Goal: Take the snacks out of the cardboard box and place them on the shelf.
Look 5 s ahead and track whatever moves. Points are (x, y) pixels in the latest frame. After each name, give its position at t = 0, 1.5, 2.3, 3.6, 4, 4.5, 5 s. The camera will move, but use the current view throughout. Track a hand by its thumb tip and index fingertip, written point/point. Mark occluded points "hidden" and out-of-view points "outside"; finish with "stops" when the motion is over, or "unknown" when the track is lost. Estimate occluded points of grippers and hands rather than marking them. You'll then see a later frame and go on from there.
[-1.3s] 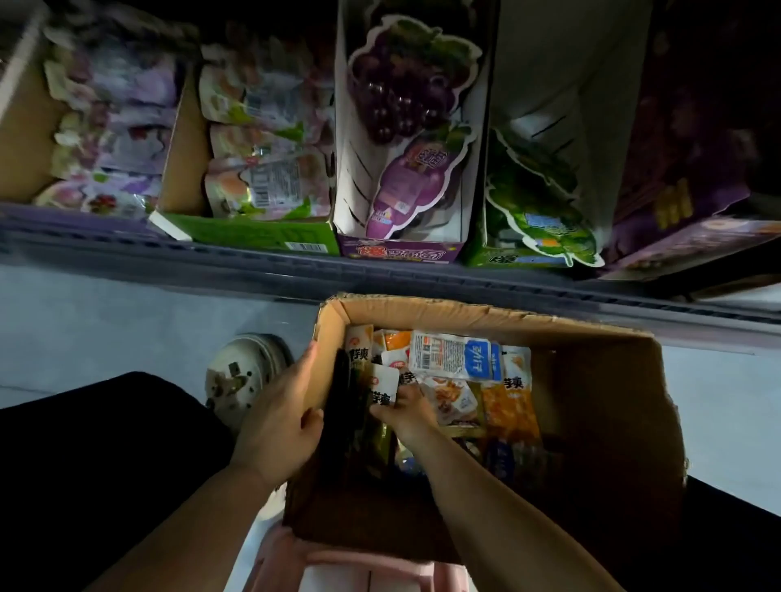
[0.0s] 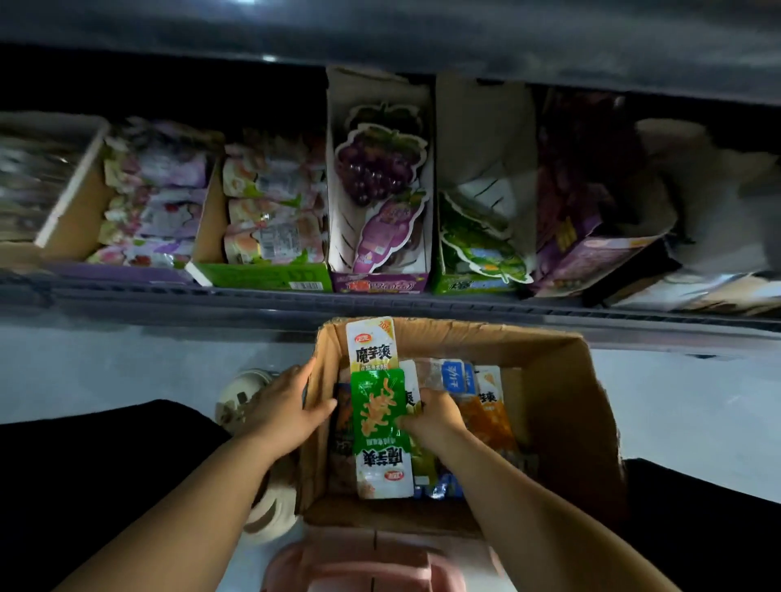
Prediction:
green konjac snack packet: (381, 430) (430, 198) (664, 48) outside outside outside outside
gold konjac snack packet: (372, 354) (314, 131) (330, 131) outside outside outside outside
orange and white fish snack packet: hidden (425, 312) (382, 301) (226, 151) (240, 143) (246, 142) (249, 184)
gold konjac snack packet: hidden hidden (454, 242) (363, 49) (373, 53) (376, 60) (390, 101)
left hand: (338, 390)/(313, 342) (405, 159)/(411, 147) (403, 188)/(399, 155) outside (347, 10)/outside (349, 12)/outside (367, 15)/outside
right hand: (394, 420)/(399, 402) (450, 263)/(475, 250) (727, 114)/(665, 145) outside outside outside outside

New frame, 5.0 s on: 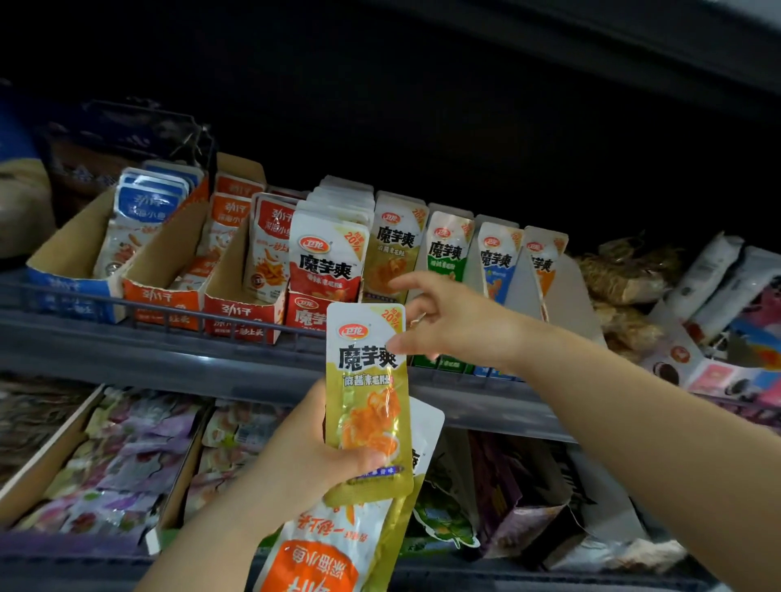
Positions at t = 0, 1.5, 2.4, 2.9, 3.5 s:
gold konjac snack packet: (367, 400) (402, 255) (393, 250) stops
orange and white fish snack packet: (327, 537) (320, 468) (321, 456) (372, 452) (406, 437)
gold konjac snack packet: (406, 491) (371, 434) (365, 419) (385, 387) (399, 378)
red and white fish snack packet: hidden (303, 363) (290, 356) (311, 383) (336, 413)
left hand: (394, 443)/(368, 388) (351, 399)/(319, 361) (340, 378)/(306, 351) (359, 376)/(344, 365) (361, 379)/(361, 370)
right hand: (378, 345)/(377, 287) (416, 220)/(415, 211) (406, 254)/(422, 221) (377, 469)/(409, 451) (427, 444)/(436, 441)

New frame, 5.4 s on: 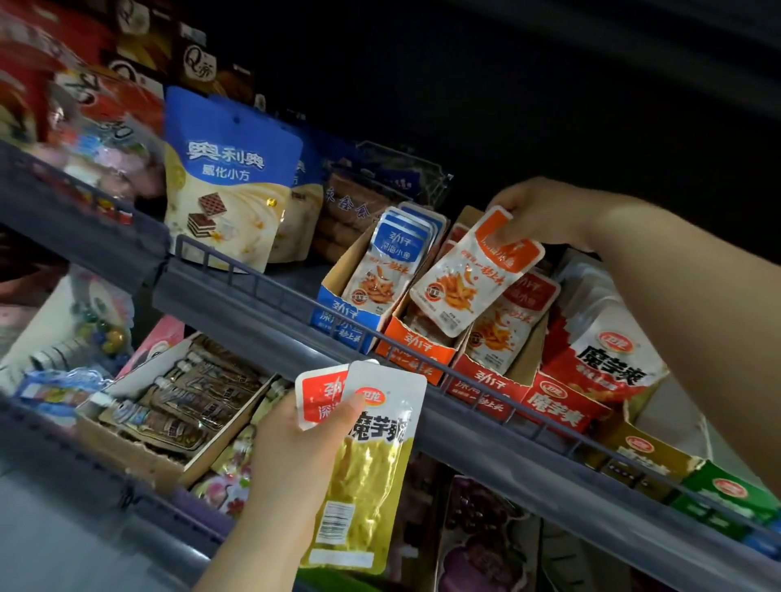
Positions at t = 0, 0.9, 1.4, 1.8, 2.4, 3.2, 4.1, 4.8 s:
orange and white fish snack packet: (476, 271) (442, 297) (450, 287) stops
gold konjac snack packet: (369, 464) (383, 470) (439, 511) (518, 514) (709, 521) (777, 357) (652, 364) (640, 358)
red and white fish snack packet: (322, 403) (339, 405) (383, 425) (449, 459) (522, 540) (582, 530) (577, 516) (563, 511)
left hand: (363, 391)/(357, 395) (379, 396)/(374, 394) (430, 419)/(421, 405) (495, 433)/(483, 423) (528, 454)/(536, 472) (584, 484)/(586, 465) (588, 472)/(582, 454) (579, 473)/(563, 461)
right hand: (482, 244)/(470, 231) (438, 273)/(431, 239) (449, 423)/(438, 394) (534, 410)/(541, 436) (706, 460)/(737, 464) outside (678, 308)/(655, 289) (680, 327)/(685, 296)

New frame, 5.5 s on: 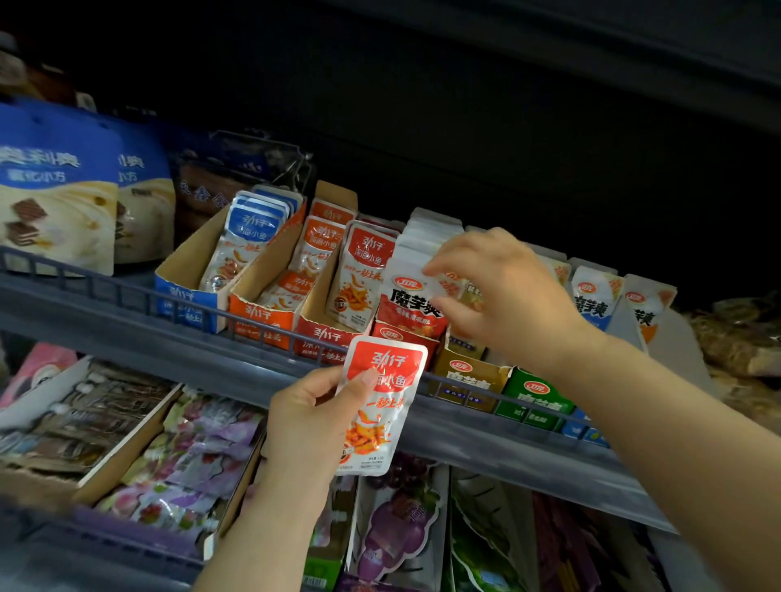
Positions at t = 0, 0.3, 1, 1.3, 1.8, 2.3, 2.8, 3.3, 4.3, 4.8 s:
red and white fish snack packet: (376, 406) (361, 406) (345, 385) (349, 236) (361, 235) (355, 269) (353, 276) stops
left hand: (375, 370)/(375, 368) (357, 364)/(359, 362) (327, 343)/(331, 338) (295, 331)/(284, 286) (337, 351)/(324, 320) (321, 343)/(316, 317) (326, 353)/(314, 315) (323, 359)/(311, 314) outside outside
right hand: (426, 290)/(420, 266) (436, 256)/(430, 243) (335, 325)/(326, 312) (379, 195)/(375, 188) (373, 194)/(373, 177) (366, 232)/(360, 233) (361, 246)/(357, 241) (357, 212)/(358, 203) (505, 590)/(489, 576) outside

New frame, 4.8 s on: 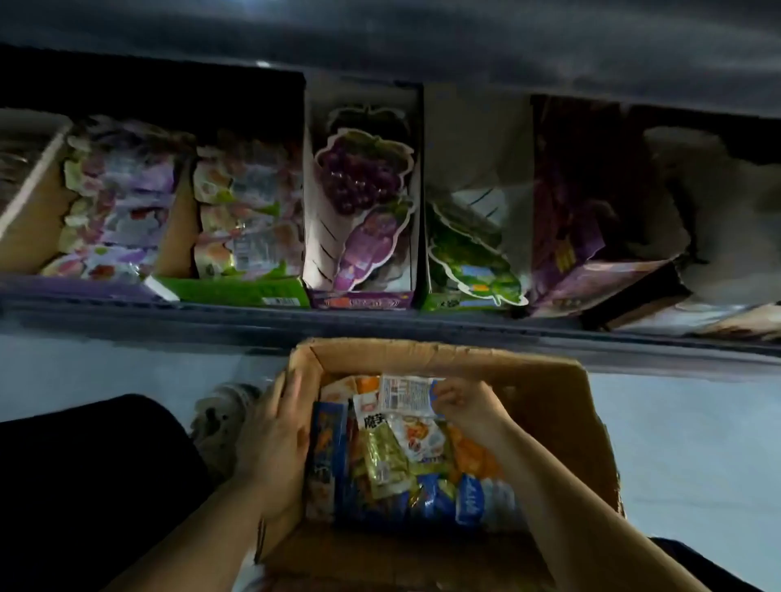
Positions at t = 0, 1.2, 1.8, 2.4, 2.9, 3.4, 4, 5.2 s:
blue konjac snack packet: (326, 458) (319, 444) (345, 439) (501, 407) (431, 359) (421, 312) (478, 219) hidden
blue konjac snack packet: hidden hidden hidden (511, 367) (426, 347) (350, 329) hidden outside
red and white fish snack packet: hidden hidden (384, 412) (567, 306) (458, 346) (364, 380) (388, 173) outside
left hand: (308, 412)/(291, 351) (287, 430)/(275, 376) (292, 425)/(266, 365) (425, 386)/(434, 356) (375, 355)/(351, 337) (376, 249)/(371, 189) (430, 236)/(432, 195) outside
right hand: (435, 405)/(430, 393) (315, 450)/(323, 436) (364, 430)/(359, 416) (473, 342)/(477, 290) (420, 302)/(436, 164) (417, 315)/(420, 317) (440, 239)/(491, 198) unknown

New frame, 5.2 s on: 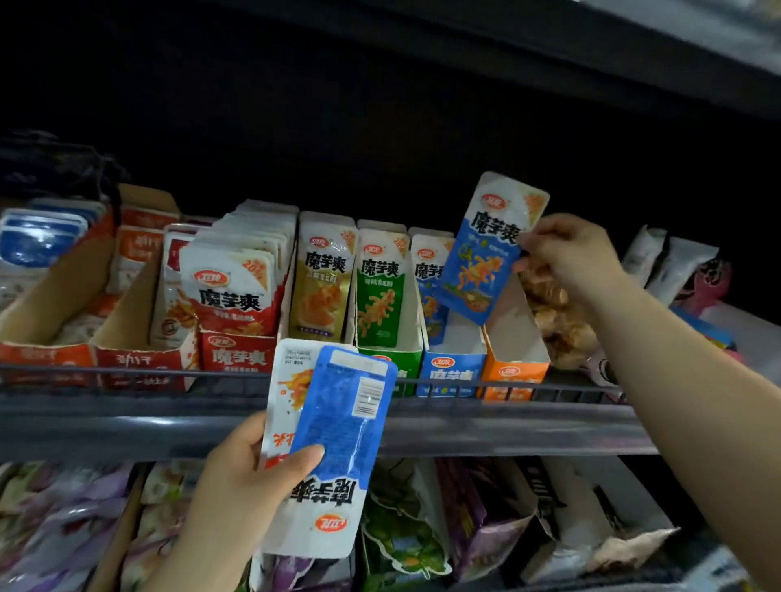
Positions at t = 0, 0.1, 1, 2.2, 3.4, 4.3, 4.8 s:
blue konjac snack packet: (491, 248) (473, 255) (450, 298) (432, 291) stops
blue konjac snack packet: (330, 449) (325, 452) (358, 446) (350, 442) (443, 530) (418, 505) (394, 477)
red and white fish snack packet: (289, 403) (284, 402) (319, 400) (311, 392) (425, 501) (368, 479) (346, 434)
left hand: (342, 456)/(323, 421) (338, 448)/(321, 420) (348, 450)/(342, 419) (335, 443)/(331, 413) (394, 531)/(415, 519) (394, 524)/(391, 504) (371, 486)/(373, 465)
right hand: (516, 236)/(518, 233) (496, 243)/(499, 242) (448, 282)/(451, 254) (443, 259)/(440, 229) (449, 518)/(418, 525) (422, 532)/(429, 520) (423, 453)/(419, 435)

